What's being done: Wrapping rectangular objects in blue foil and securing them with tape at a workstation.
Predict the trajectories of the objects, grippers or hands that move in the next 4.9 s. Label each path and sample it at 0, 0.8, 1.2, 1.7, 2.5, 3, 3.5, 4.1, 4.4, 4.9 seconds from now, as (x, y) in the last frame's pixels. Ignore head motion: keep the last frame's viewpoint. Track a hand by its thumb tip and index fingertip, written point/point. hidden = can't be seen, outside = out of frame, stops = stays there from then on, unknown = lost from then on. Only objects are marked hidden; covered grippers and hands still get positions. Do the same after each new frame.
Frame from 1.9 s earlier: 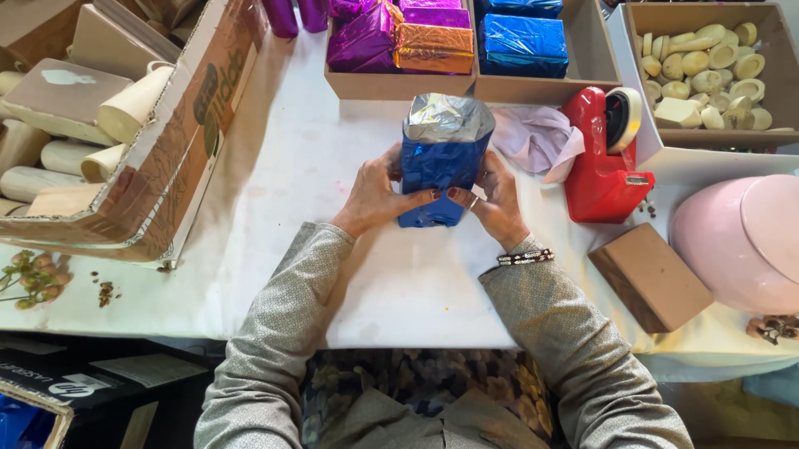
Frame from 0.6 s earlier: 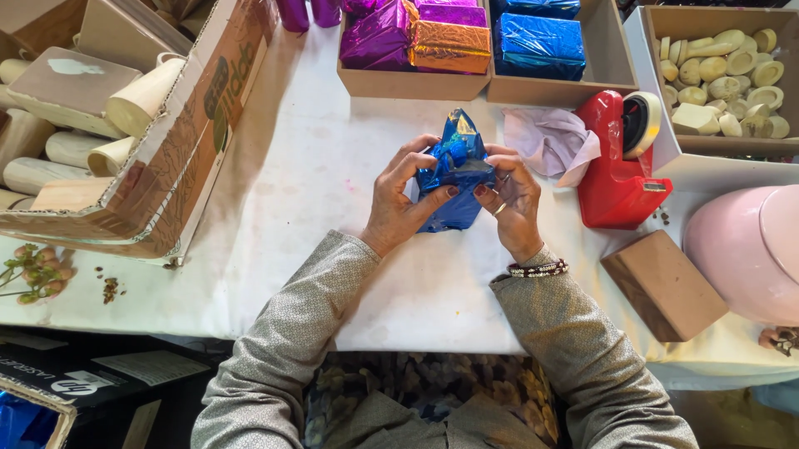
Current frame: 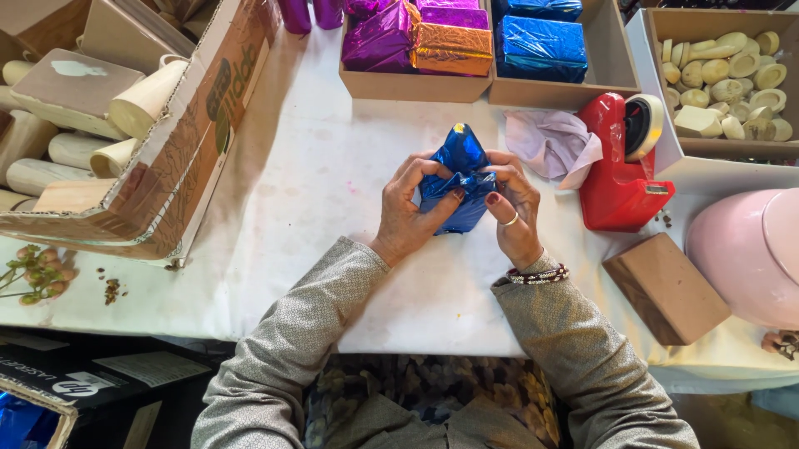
left hand: (459, 193)/(445, 176) (460, 199)/(442, 186) (460, 201)/(446, 184) (458, 191)/(445, 180) (456, 197)/(438, 191) (457, 201)/(443, 138) (457, 198)/(452, 191) stops
right hand: (490, 196)/(479, 177) (479, 201)/(480, 187) (476, 200)/(478, 191) (472, 202)/(475, 190) (474, 199)/(474, 188) (481, 203)/(482, 158) (481, 195)/(485, 177) (461, 209)/(472, 179) stops

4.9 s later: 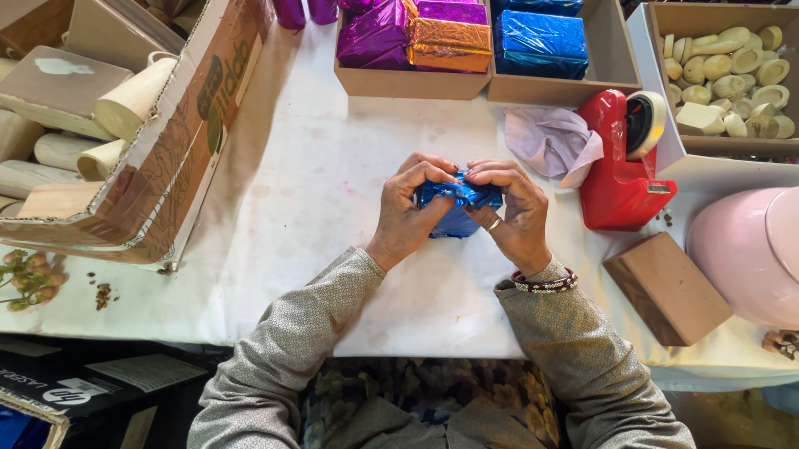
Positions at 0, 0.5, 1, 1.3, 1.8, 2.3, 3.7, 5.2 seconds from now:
left hand: (451, 195)/(452, 188) (451, 206)/(450, 159) (443, 196)/(451, 191) (438, 200)/(451, 191) (440, 212)/(450, 179) (437, 204)/(446, 195) (447, 199)/(458, 193) (442, 213)/(455, 205)
right hand: (460, 211)/(472, 182) (465, 200)/(475, 190) (461, 206)/(474, 193) (454, 212)/(472, 196) (457, 212)/(473, 198) (458, 213)/(472, 199) (472, 193)/(475, 187) (468, 192)/(483, 148)

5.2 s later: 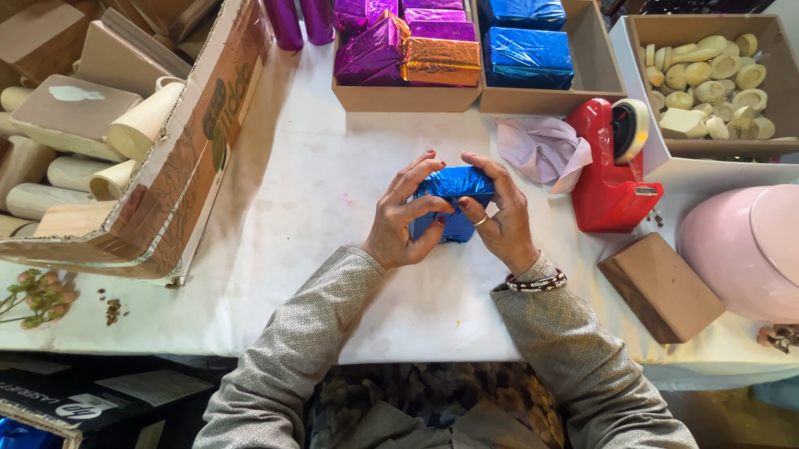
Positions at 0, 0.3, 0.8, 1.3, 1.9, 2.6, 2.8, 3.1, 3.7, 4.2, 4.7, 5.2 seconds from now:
left hand: (434, 221)/(446, 212) (431, 218)/(419, 188) (446, 205)/(429, 161) (446, 203)/(429, 164) (449, 204)/(431, 165) (452, 203)/(431, 171) (452, 201)/(429, 170) (451, 201)/(429, 169) (453, 203)/(434, 171) (452, 202)/(431, 171) stops
right hand: (458, 200)/(471, 157) (457, 200)/(471, 155) (454, 203)/(469, 157) (529, 159)/(531, 155) (461, 197)/(492, 150) (558, 172)/(564, 163) (656, 175)/(661, 168) (659, 172)/(655, 181) (666, 163)/(661, 168) (664, 189)/(661, 189) (652, 199)/(666, 197) (653, 201)/(672, 205)

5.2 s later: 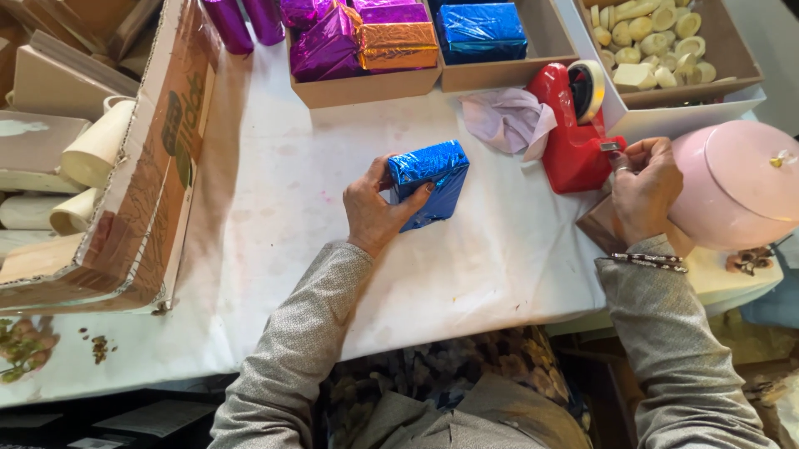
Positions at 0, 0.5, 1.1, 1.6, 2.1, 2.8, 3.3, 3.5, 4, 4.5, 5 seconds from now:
blue foil-wrapped block: (429, 183) (425, 190) (424, 171) (424, 169) (417, 170) (405, 162) (423, 140) (421, 137) (429, 119) (414, 127) (409, 127)
left hand: (428, 185)/(399, 157) (425, 191)/(399, 161) (427, 173)/(397, 144) (427, 173)/(397, 145) (417, 163)/(390, 148) (394, 144)/(379, 148) (413, 163)/(402, 145) (408, 158)/(400, 141) (360, 132)/(387, 135) (379, 142)/(374, 135) (379, 141)/(358, 125)
right hand: (614, 155)/(632, 157) (579, 179)/(592, 170) (441, 173)/(458, 169) (437, 167)/(462, 170) (459, 151)/(471, 156) (429, 165)/(419, 153) (451, 141)/(435, 134) (448, 146)/(436, 129) (449, 152)/(456, 116) (445, 156)/(422, 145) (466, 128)/(449, 119)

